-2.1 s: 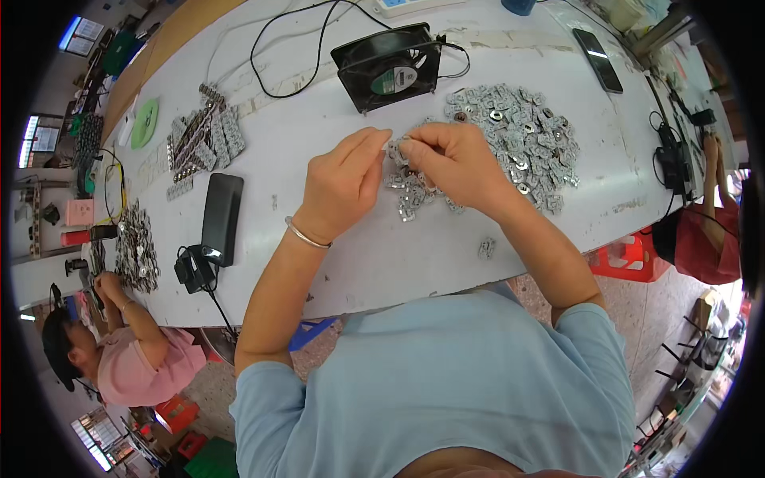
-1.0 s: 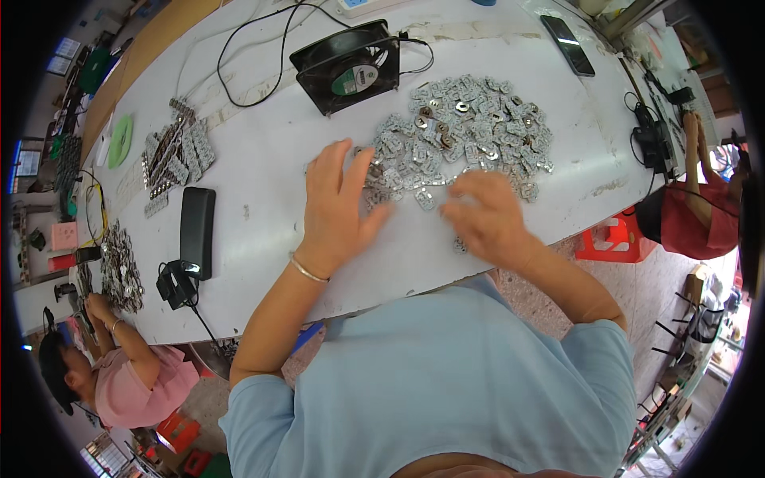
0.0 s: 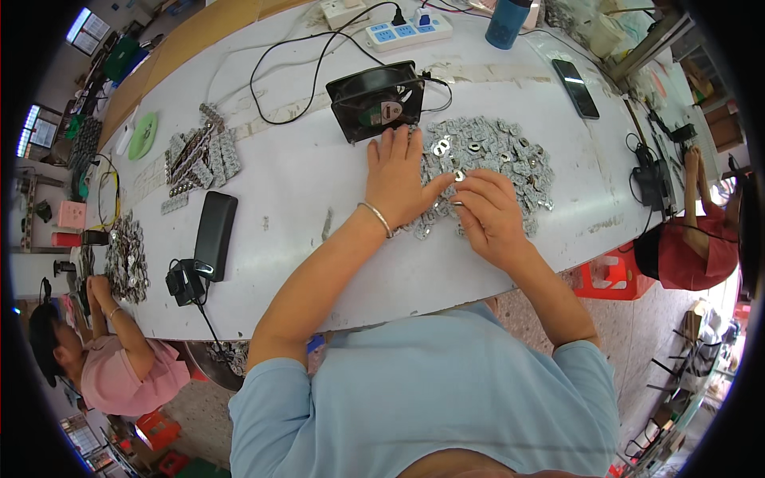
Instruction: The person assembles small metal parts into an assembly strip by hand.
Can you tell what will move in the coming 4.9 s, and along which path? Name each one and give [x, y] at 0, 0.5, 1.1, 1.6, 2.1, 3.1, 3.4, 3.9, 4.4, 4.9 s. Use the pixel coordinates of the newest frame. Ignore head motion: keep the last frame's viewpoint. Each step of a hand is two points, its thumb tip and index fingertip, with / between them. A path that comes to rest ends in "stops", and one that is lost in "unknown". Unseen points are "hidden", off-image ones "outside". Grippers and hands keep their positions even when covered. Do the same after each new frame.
silver metal strip of linked parts: hidden hidden hidden [337, 217] [354, 218] [398, 226] [397, 229] [399, 231] [400, 243] [391, 264]
silver metal strip of linked parts: hidden hidden hidden [336, 220] [354, 229] [309, 250] stops
left hand: [447, 178]/[417, 133] [383, 186]/[381, 168] [230, 152]/[219, 155] [320, 236]/[319, 209] [341, 229]/[347, 211] [375, 215]/[382, 209] [378, 219]/[384, 215] [382, 222]/[386, 217] [389, 246]/[381, 249] [386, 270]/[366, 282]
right hand: [461, 210]/[460, 197] [472, 210]/[469, 202] [469, 206]/[467, 198] [467, 206]/[465, 198] [434, 236]/[429, 226] [418, 222]/[408, 230] [416, 223]/[407, 231] [417, 224]/[410, 234] [410, 244]/[408, 249] [401, 263]/[399, 272]

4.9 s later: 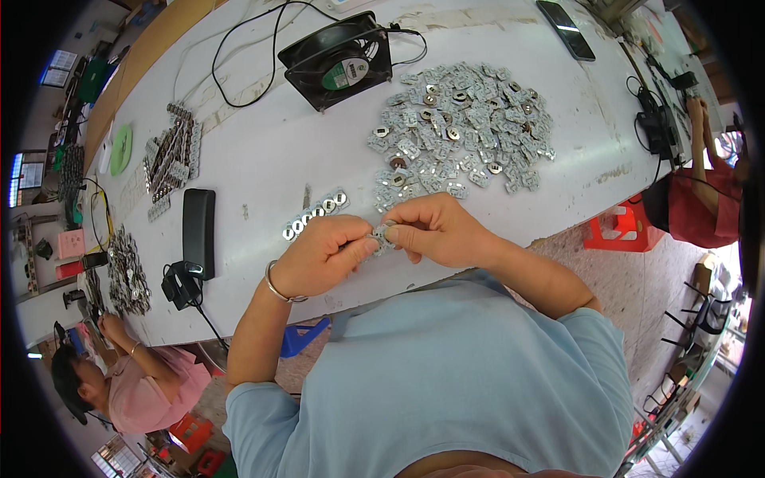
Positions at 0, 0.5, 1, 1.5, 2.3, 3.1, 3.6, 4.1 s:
silver metal strip of linked parts: [379, 237] [377, 226] [373, 219] [357, 207] hidden hidden [388, 181] [367, 188]
left hand: [373, 244]/[354, 259] [373, 231]/[363, 249] [366, 222]/[361, 239] [352, 204]/[363, 203] [340, 158]/[344, 138] [339, 136]/[333, 119] [384, 195]/[384, 159] [383, 206]/[385, 141]
right hand: [388, 235]/[389, 244] [388, 221]/[385, 229] [381, 211]/[381, 222] [379, 195]/[377, 210] [368, 148]/[372, 159] [353, 119]/[356, 132] [411, 163]/[409, 161] [379, 184]/[380, 189]

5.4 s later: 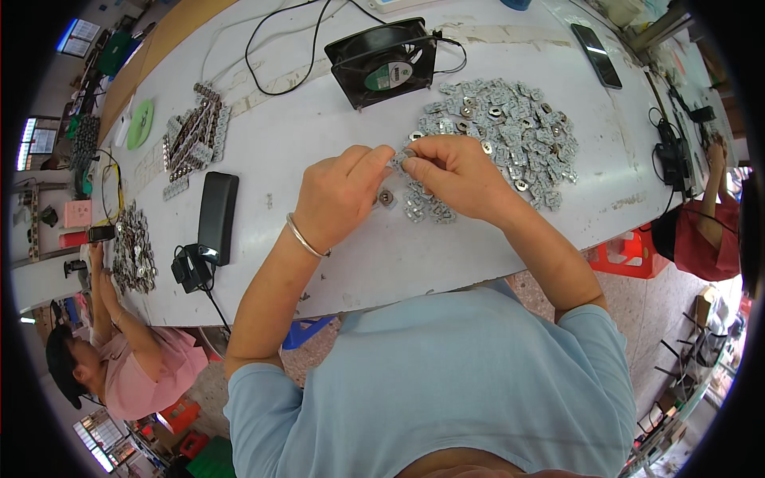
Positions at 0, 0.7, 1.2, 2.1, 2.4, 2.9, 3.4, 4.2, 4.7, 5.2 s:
silver metal strip of linked parts: hidden hidden [406, 190] [389, 188] hidden hidden hidden [391, 193] [389, 186] hidden
left hand: [378, 171]/[387, 150] [382, 147]/[377, 131] [410, 201]/[420, 159] [394, 207]/[386, 207] [383, 179]/[391, 170] [378, 157]/[382, 142] [390, 159]/[388, 142] [415, 212]/[420, 149] [393, 201]/[380, 216] [373, 157]/[381, 140]
right hand: [408, 165]/[413, 174] [398, 133]/[404, 147] [440, 174]/[435, 172] [408, 183]/[406, 187] [411, 165]/[412, 175] [403, 155]/[409, 166] [403, 141]/[409, 158] [407, 195]/[405, 197] [409, 184]/[420, 195] [408, 155]/[424, 168]

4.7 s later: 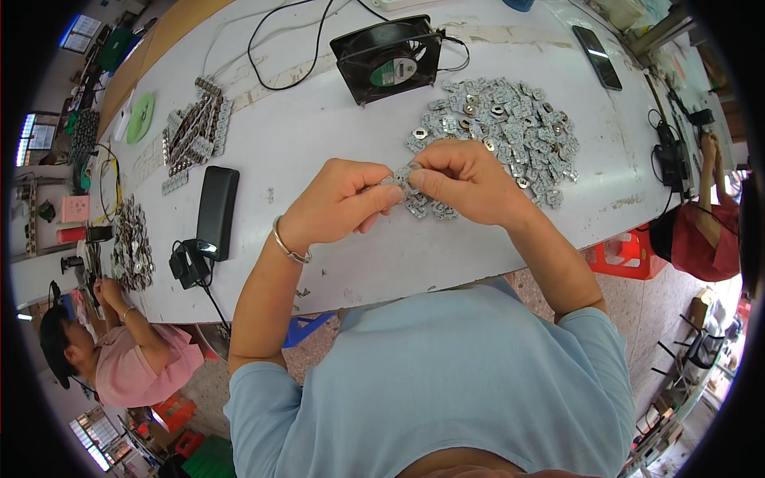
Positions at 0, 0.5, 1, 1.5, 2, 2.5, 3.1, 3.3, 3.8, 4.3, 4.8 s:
left hand: [396, 195]/[383, 211] [377, 151]/[385, 135] [372, 138]/[379, 119] [389, 149]/[386, 134] [387, 185]/[415, 146] [382, 202]/[422, 143] [398, 192]/[387, 210] [388, 177]/[393, 186] [376, 148]/[380, 129] [372, 125]/[373, 111] [402, 164]/[403, 150]
right hand: [414, 178]/[423, 190] [412, 150]/[427, 164] [398, 131]/[410, 146] [404, 131]/[411, 144] [431, 169]/[428, 164] [409, 189]/[413, 192] [409, 180]/[409, 188] [411, 161]/[412, 174] [405, 140]/[418, 155] [399, 113]/[409, 127] [425, 161]/[428, 164]

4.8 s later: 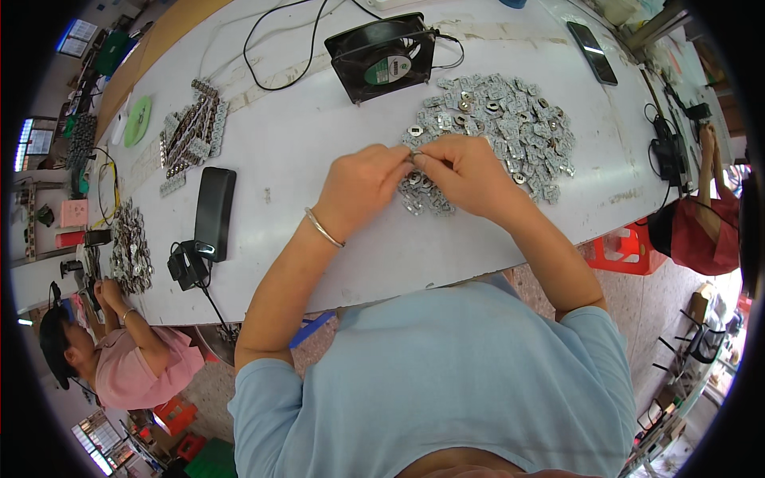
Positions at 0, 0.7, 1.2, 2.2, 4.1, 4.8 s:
silver metal strip of linked parts: hidden [391, 161] [392, 147] [375, 120] hidden hidden
left hand: [398, 162]/[399, 148] [379, 173]/[404, 134] [373, 158]/[385, 131] [358, 127]/[364, 107] [353, 205]/[347, 181] [377, 198]/[367, 166]
right hand: [421, 159]/[424, 162] [405, 164]/[401, 168] [404, 147]/[411, 160] [386, 119]/[395, 129] [457, 160]/[455, 151] [397, 182]/[398, 196]

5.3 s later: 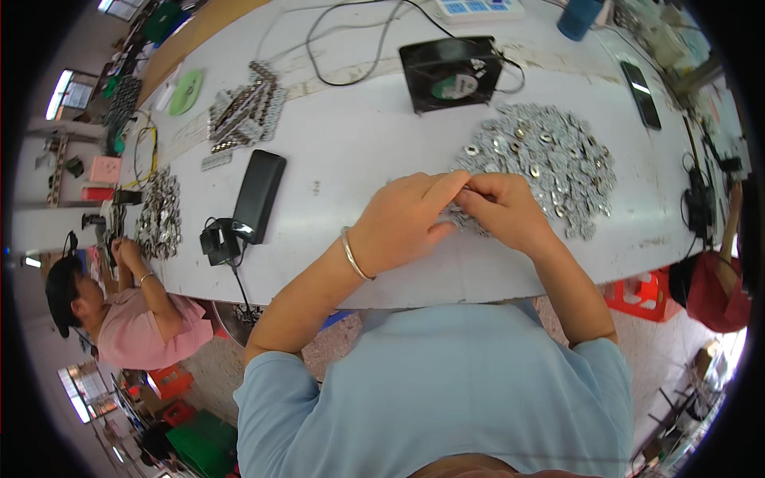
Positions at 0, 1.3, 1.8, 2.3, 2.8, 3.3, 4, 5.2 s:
silver metal strip of linked parts: [452, 213] [425, 184] [431, 186] [426, 188] hidden hidden hidden [442, 196]
left hand: [444, 208]/[459, 174] [427, 188]/[419, 204] [428, 189]/[424, 201] [426, 191]/[429, 202] [430, 166]/[439, 140] [420, 147]/[429, 131] [435, 152]/[433, 137] [454, 211]/[474, 152]
right hand: [457, 197]/[459, 206] [446, 174]/[450, 192] [448, 185]/[458, 200] [448, 180]/[455, 201] [457, 155]/[462, 176] [447, 142]/[453, 158] [452, 142]/[451, 153] [448, 195]/[451, 198]

